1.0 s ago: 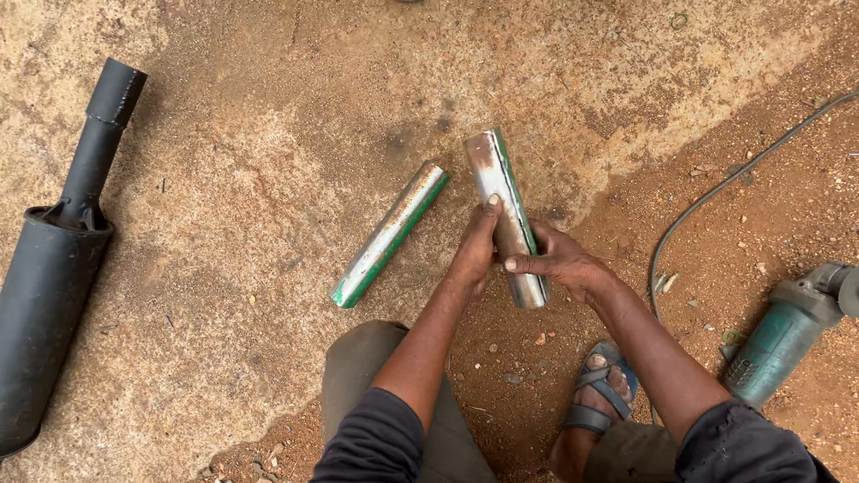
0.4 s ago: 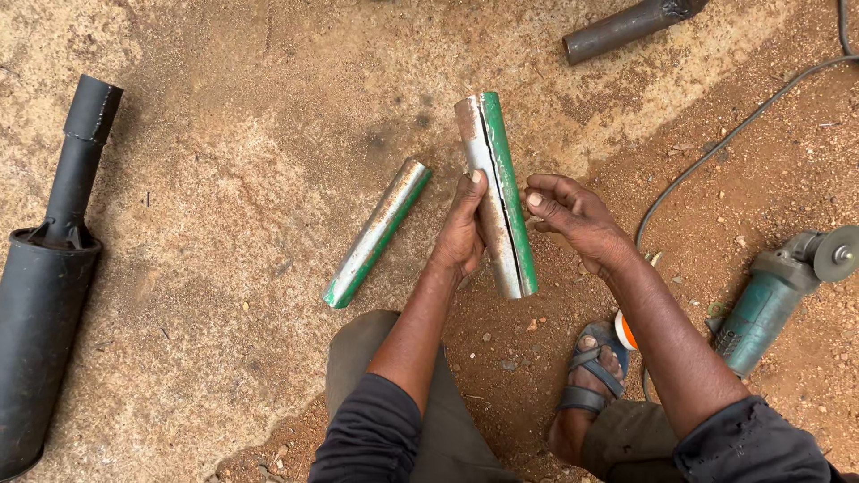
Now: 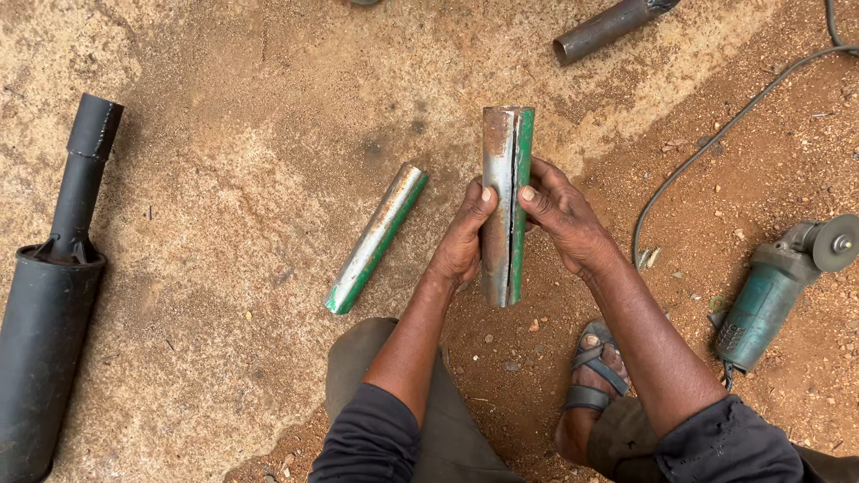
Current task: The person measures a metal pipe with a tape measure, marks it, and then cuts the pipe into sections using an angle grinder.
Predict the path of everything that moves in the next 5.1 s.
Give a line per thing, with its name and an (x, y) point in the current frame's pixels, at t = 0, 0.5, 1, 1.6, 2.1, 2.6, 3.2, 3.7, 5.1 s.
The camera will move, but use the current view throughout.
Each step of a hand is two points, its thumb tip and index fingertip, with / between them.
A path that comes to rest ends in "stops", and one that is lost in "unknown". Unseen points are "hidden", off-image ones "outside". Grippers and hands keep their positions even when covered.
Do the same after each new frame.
green and silver metal pipe with a lengthwise slit: (506, 207) (513, 205) (475, 185) (494, 188) (506, 22) hidden hidden outside hidden
left hand: (482, 191)/(498, 176) (492, 182)/(528, 191) (441, 159)/(487, 171) (520, 199)/(488, 160) (581, 85)/outside unknown
right hand: (527, 194)/(526, 162) (547, 163)/(553, 139) (542, 166)/(545, 148) (595, 126)/(593, 108) (649, 97)/(644, 15) (705, 337)/(714, 252) (752, 295)/(780, 226) (762, 293)/(803, 227) (778, 320)/(818, 251)

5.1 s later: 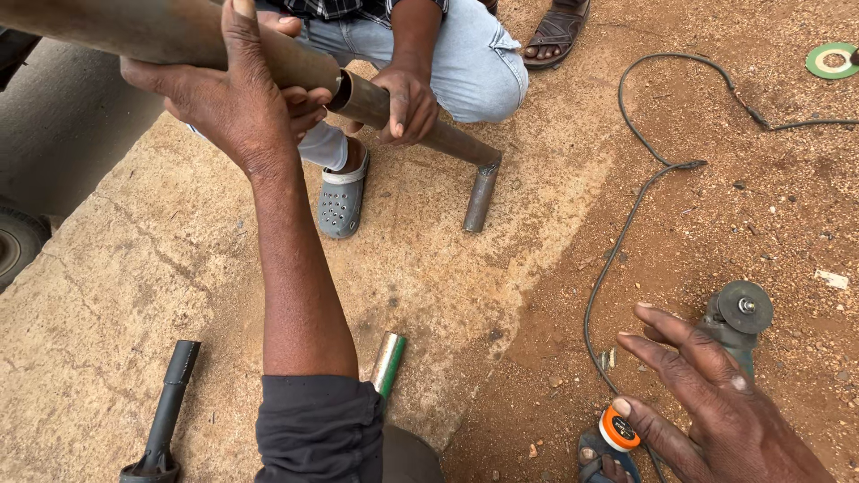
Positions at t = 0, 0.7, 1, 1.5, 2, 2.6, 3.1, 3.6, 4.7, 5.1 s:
green and silver metal pipe with a lengthwise slit: (168, 30) (206, 121) (206, 121) (206, 121) (206, 121) (206, 121) hidden hidden hidden hidden
left hand: (245, 15)/(122, 41) (315, 184)/(268, 168) (417, 327)/(404, 313) (379, 370)/(368, 358) (370, 381)/(362, 369) (355, 440)/(335, 428) (373, 430)/(341, 411) (376, 424)/(342, 409) (368, 425)/(341, 401) (368, 454)/(339, 431)
right hand: (630, 412)/(630, 347) (624, 397)/(620, 341) (632, 402)/(626, 346) (683, 415)/(687, 348) (666, 413)/(671, 357) (686, 459)/(694, 399) outside/(765, 432) outside/(775, 429) unknown

